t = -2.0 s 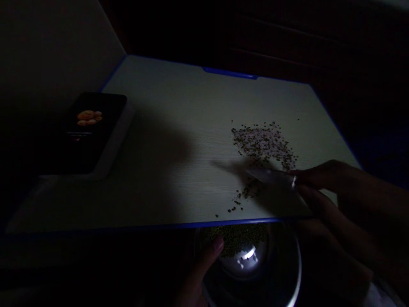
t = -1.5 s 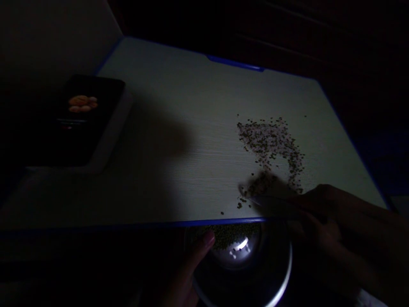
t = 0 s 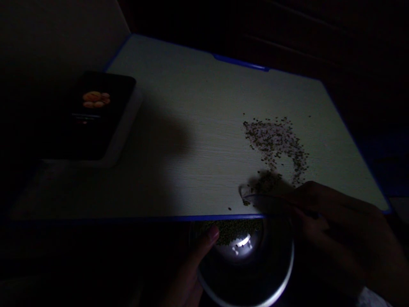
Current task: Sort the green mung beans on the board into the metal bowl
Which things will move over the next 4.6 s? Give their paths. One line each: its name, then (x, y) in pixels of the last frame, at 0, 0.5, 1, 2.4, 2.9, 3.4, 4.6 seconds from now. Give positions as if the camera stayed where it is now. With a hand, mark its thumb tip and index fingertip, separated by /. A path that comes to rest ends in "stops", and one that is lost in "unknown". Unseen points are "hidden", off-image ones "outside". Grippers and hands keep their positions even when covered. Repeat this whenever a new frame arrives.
clear plastic protractor: (266, 200) (245, 214) (272, 254) (319, 179) (299, 216) (331, 186) (308, 203)
metal bowl: (242, 258) (239, 258) (243, 256) hidden (260, 252) (258, 248) (277, 257)
left hand: (212, 225)/(195, 199) (210, 228)/(207, 202) (213, 225)/(211, 204) unknown
right hand: (294, 215)/(277, 205) (269, 218)/(249, 207) (306, 256)/(287, 245) (351, 195)/(345, 188) (324, 225)/(315, 219) (358, 200)/(354, 197) (331, 216)/(324, 207)

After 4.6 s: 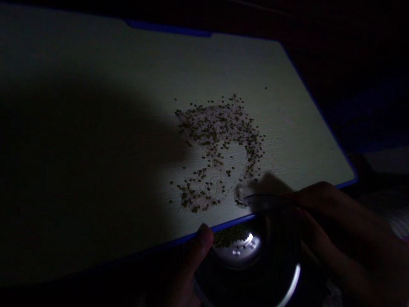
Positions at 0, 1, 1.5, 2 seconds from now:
clear plastic protractor: (265, 202) (264, 209) (277, 202) (275, 209)
right hand: (289, 215)/(281, 205) (295, 225)/(285, 211) (306, 216)/(296, 212) (310, 222)/(304, 214)

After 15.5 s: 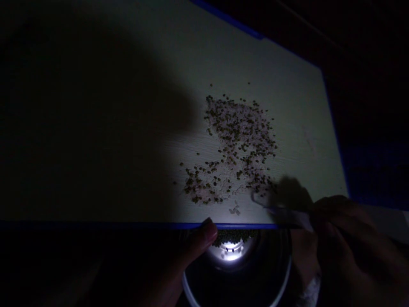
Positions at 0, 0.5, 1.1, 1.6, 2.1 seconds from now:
clear plastic protractor: (284, 213) (280, 210) (271, 219) (248, 219) (238, 208)
metal bowl: hidden hidden (245, 265) (238, 270) (218, 269)
right hand: (309, 225)/(307, 218) (310, 220)/(306, 216) (298, 235)/(294, 227) (286, 242)/(279, 233) (262, 224)/(248, 212)

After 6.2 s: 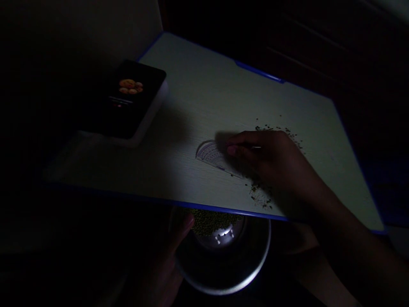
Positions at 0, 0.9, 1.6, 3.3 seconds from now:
clear plastic protractor: (219, 159) (221, 162) (219, 191) (267, 204)
metal bowl: hidden (224, 242) (227, 244) (241, 247)
right hand: (231, 151)/(222, 151) (235, 153)/(227, 153) (230, 183)/(216, 182) (296, 223)/(277, 209)

